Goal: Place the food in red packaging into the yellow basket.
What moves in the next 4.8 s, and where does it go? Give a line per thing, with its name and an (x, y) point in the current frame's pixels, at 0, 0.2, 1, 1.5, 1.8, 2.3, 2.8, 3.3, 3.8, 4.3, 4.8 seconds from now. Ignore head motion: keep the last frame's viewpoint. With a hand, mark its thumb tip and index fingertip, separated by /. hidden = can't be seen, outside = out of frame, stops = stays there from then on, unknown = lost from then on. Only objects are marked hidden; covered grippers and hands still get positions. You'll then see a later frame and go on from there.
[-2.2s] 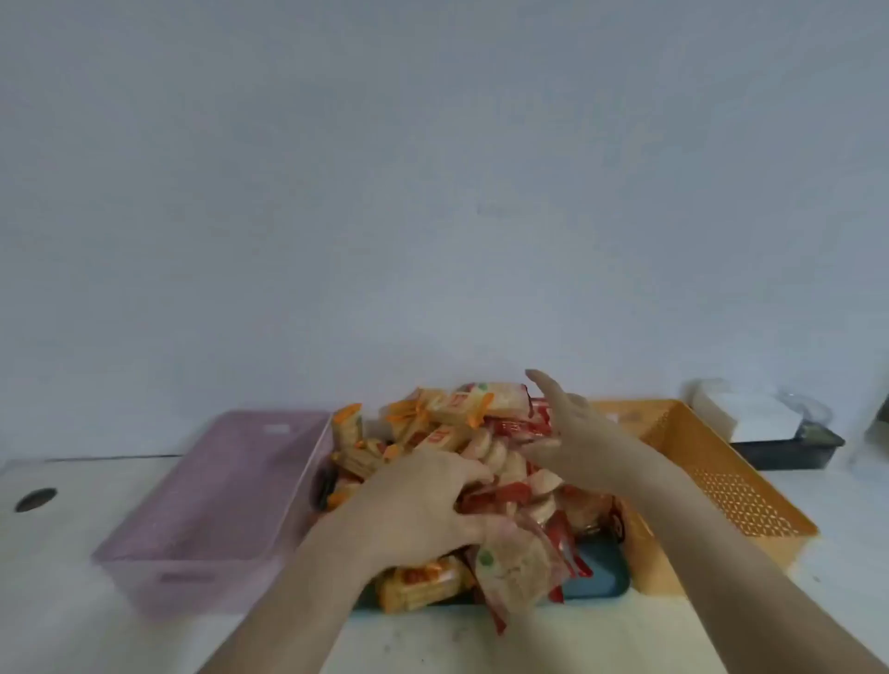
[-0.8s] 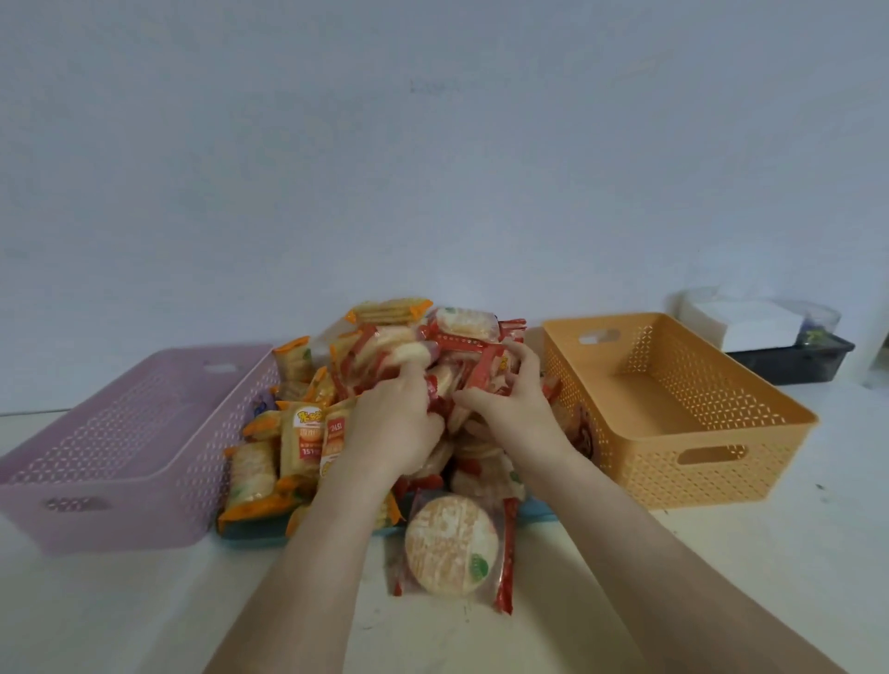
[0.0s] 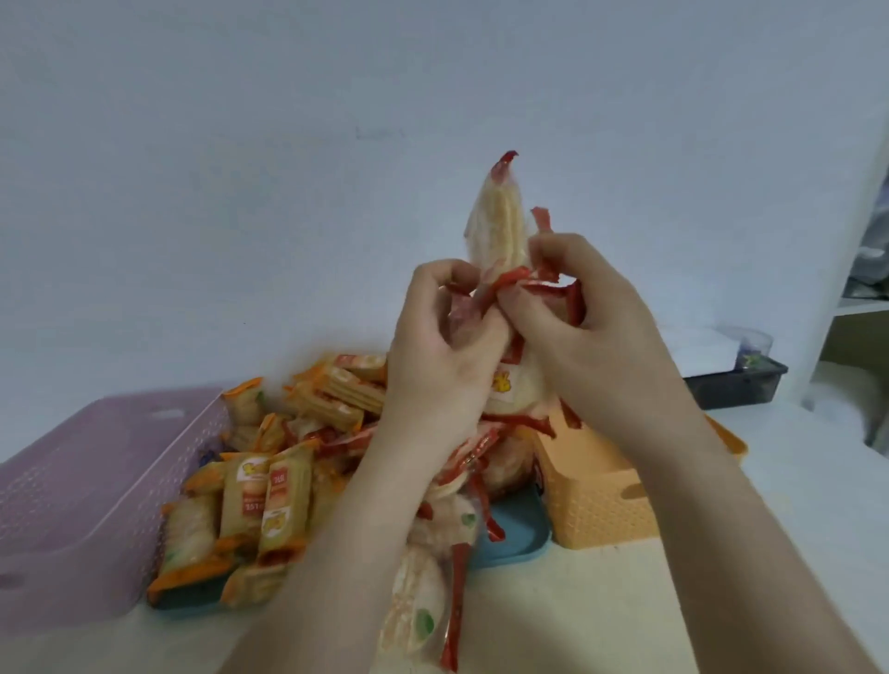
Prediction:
yellow plastic basket: (625, 479) (625, 479) (625, 479) (625, 479) (625, 479) (625, 479) (625, 479) (625, 479) (625, 479) (601, 403) (455, 485)
bunch of red rice cracker packets: (511, 292) (612, 315) (597, 438) (597, 438) (597, 438) hidden hidden hidden hidden hidden hidden
bunch of red rice cracker packets: (444, 535) (440, 531) (420, 513) (404, 475) (416, 388) (638, 423) (638, 423) (638, 423) hidden hidden hidden
bunch of red rice cracker packets: hidden hidden hidden hidden hidden (411, 448) (426, 438) (397, 362) (650, 422) (650, 422) (435, 542)
left hand: (507, 293)/(490, 278) (614, 322)/(606, 301) (439, 546)/(448, 512) (408, 448)/(406, 460) (365, 349)/(371, 356) (575, 352)/(575, 328) (423, 440)/(396, 382) (304, 342)/(306, 332) (550, 389)/(519, 362) (507, 415)/(500, 344) (360, 512)/(372, 459)
right hand: (499, 282)/(498, 259) (604, 314)/(617, 274) (472, 484)/(456, 418) (456, 432)/(454, 408) (459, 326)/(476, 325) (634, 342)/(633, 298) (466, 489)/(443, 412) (467, 356)/(474, 345) (681, 375)/(682, 351) (694, 412)/(685, 338) (463, 572)/(422, 511)

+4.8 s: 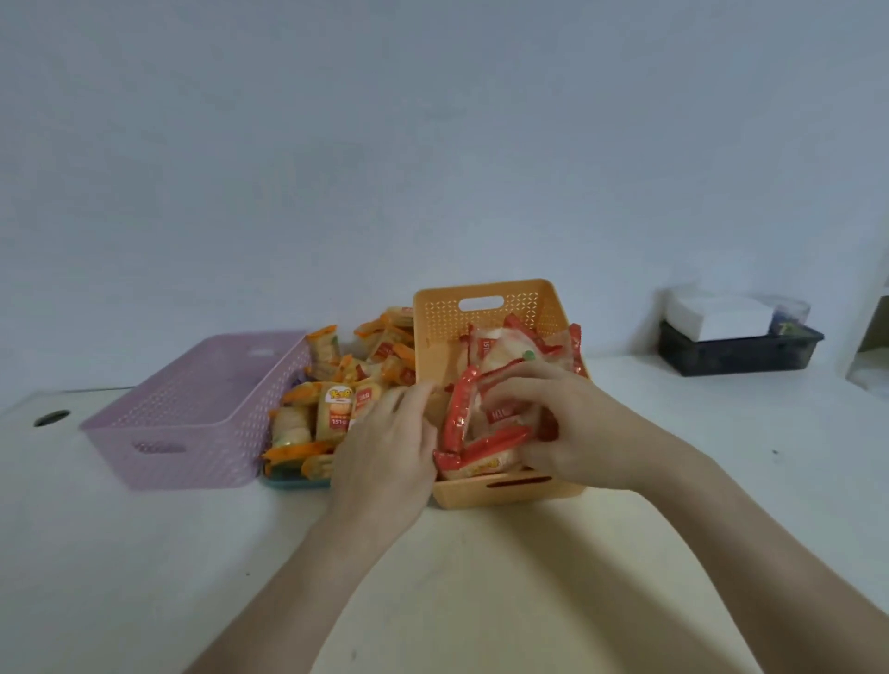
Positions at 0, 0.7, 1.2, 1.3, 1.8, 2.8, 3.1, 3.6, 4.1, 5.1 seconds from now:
bunch of red rice cracker packets: (486, 417) (497, 401) (517, 424) (517, 426) (524, 433) (535, 417) (531, 425) (517, 441) (512, 442) (533, 461)
left hand: (427, 405)/(435, 371) (515, 452)/(504, 415) (501, 435)/(480, 409) (498, 411)/(481, 387) (543, 433)/(541, 411) (544, 443)/(539, 420) (550, 449)/(525, 442) (509, 466)/(533, 412) (522, 457)/(491, 478) (498, 407)/(485, 384)
right hand: (505, 453)/(474, 407) (524, 415)/(499, 366) (532, 372)/(581, 411) (534, 379)/(551, 401) (556, 411)/(527, 410) (579, 379)/(537, 355) (530, 452)/(523, 398) (567, 421)/(550, 437) (533, 409)/(570, 453) (543, 397)/(528, 386)

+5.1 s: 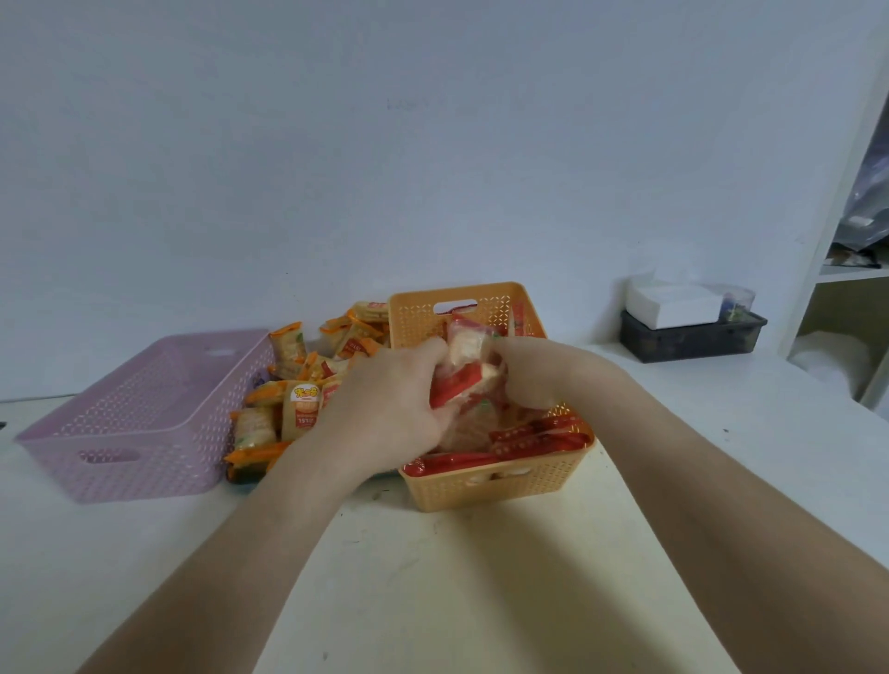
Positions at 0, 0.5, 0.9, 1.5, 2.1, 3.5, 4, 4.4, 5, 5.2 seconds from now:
left hand: (466, 398)/(452, 375) (480, 427)/(472, 450) (476, 416)/(464, 367) (488, 405)/(466, 421) (464, 338)/(462, 315) (460, 405)/(473, 392) (476, 393)/(470, 379) (499, 405)/(464, 433) (449, 377)/(448, 341) (432, 360)/(440, 321)
right hand: (510, 387)/(496, 376) (486, 390)/(469, 393) (479, 404)/(462, 406) (500, 352)/(496, 349) (472, 358)/(540, 366) (493, 375)/(506, 397) (496, 379)/(514, 402) (501, 370)/(517, 396) (469, 369)/(444, 315) (449, 361)/(461, 329)

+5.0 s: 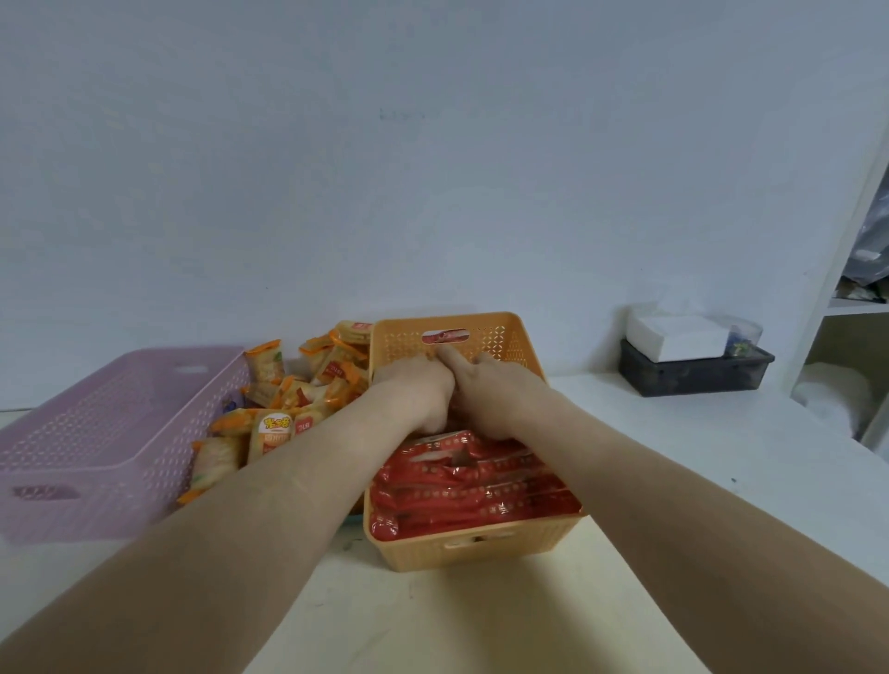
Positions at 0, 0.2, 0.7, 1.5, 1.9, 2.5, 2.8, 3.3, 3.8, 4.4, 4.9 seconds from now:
yellow plastic basket: (468, 445) (468, 445) (468, 445) (468, 445) (468, 445) (571, 450) (657, 461) (657, 470) stops
red rice cracker packet: hidden hidden hidden hidden hidden hidden hidden (425, 405) (421, 411) (380, 370) (512, 299)
red rice cracker packet: hidden hidden hidden hidden hidden hidden hidden hidden (497, 420) (422, 423) (600, 356)
left hand: (435, 411)/(437, 370) (417, 392)/(428, 349) (437, 390)/(437, 369) (465, 444)/(454, 442) (462, 413)/(452, 374) (501, 406)/(495, 420) (598, 416)/(579, 439) (472, 463)/(445, 440) (412, 399)/(419, 395) (378, 382)/(370, 356) (477, 272)/(482, 258)
right hand: (457, 404)/(433, 344) (436, 396)/(451, 359) (439, 402)/(487, 394) (478, 410)/(494, 429) (471, 429)/(466, 417) (556, 407)/(586, 447) (630, 397)/(661, 449) (462, 434)/(461, 410) (468, 456)/(470, 420) (426, 416)/(445, 403) (607, 324)/(597, 318)

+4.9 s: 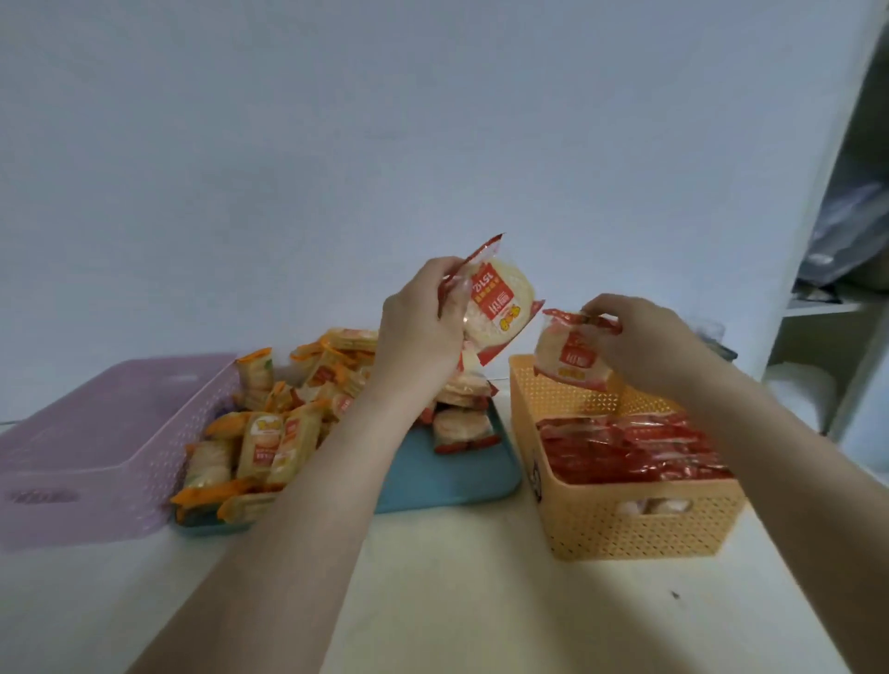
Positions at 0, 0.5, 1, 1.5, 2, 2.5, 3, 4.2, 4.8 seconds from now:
red rice cracker packet: (493, 299) (573, 363) (576, 411) (571, 418) (569, 410) (569, 410) (569, 410) hidden hidden
red rice cracker packet: (574, 349) (584, 413) (598, 425) (575, 425) (575, 425) (575, 425) (575, 425) hidden hidden
red rice cracker packet: hidden hidden hidden hidden (407, 394) (401, 424) (392, 391) (514, 309) (537, 338)
red rice cracker packet: hidden hidden hidden hidden (463, 383) (445, 408) (415, 419) (548, 371) (551, 400)
left hand: (459, 274)/(464, 261) (572, 346)/(575, 340) (594, 413)/(568, 418) (564, 404)/(563, 413) (414, 424)/(430, 410) (387, 463)/(412, 397) (424, 395)/(421, 366) (529, 303)/(512, 274) (543, 351)/(547, 332)
right hand: (580, 320)/(572, 316) (582, 392)/(581, 412) (584, 398)/(590, 384) (571, 372)/(562, 380) (428, 457)/(429, 378) (409, 463)/(435, 414) (418, 387)/(416, 384) (554, 384)/(541, 339) (562, 414)/(524, 383)

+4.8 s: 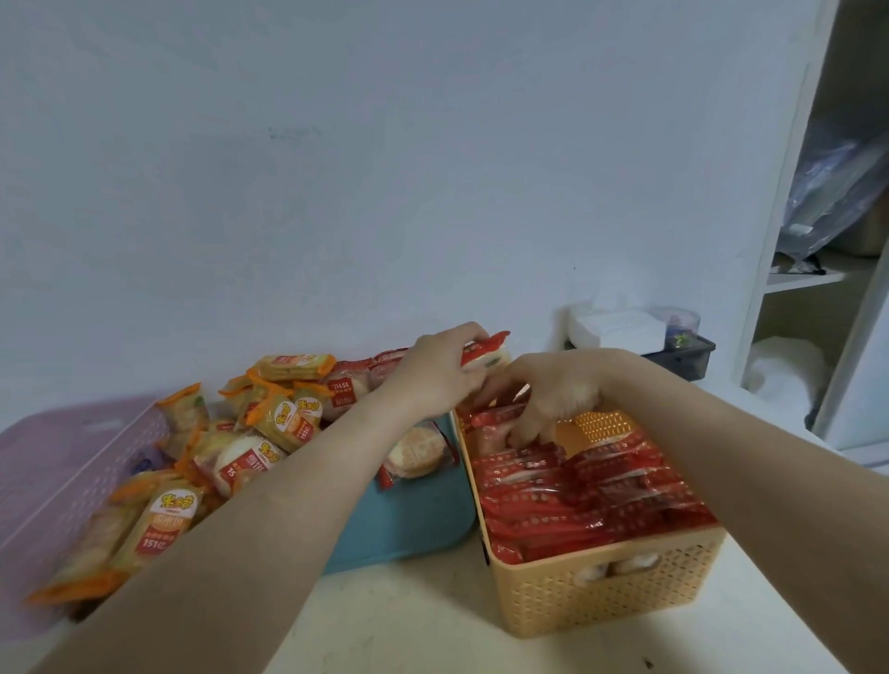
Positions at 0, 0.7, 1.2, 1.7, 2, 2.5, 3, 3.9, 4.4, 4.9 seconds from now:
yellow plastic basket: (586, 507) (572, 498) (538, 507) (475, 574) (461, 532) stops
red rice cracker packet: (485, 353) (489, 403) (459, 395) (380, 461) (378, 461) (378, 461) (378, 461) hidden hidden hidden
red rice cracker packet: (500, 428) (389, 492) (389, 492) (389, 492) (389, 492) (389, 492) (389, 492) hidden hidden hidden
red rice cracker packet: (347, 389) (347, 389) (347, 389) (347, 389) (347, 389) (350, 394) (364, 351) (375, 457) (376, 480) (376, 462)
red rice cracker packet: (403, 376) (403, 376) (403, 376) (403, 376) (403, 376) (408, 387) (428, 313) (468, 473) (496, 519) (503, 537)
left hand: (490, 369)/(493, 347) (483, 402)/(487, 409) (415, 396)/(428, 405) (354, 451)/(353, 469) (303, 363)/(328, 366) (339, 376)/(342, 382) (360, 339)/(353, 309) (386, 438)/(385, 435) (399, 441)/(385, 448) (361, 414)/(374, 411)
right hand: (510, 447)/(469, 410) (479, 408)/(508, 401) (430, 404)/(482, 375) (338, 469)/(388, 436) (370, 339)/(395, 344) (414, 376)/(401, 355) (423, 317)/(411, 311) (460, 444)/(419, 440) (427, 530)/(462, 543) (453, 405)/(438, 392)

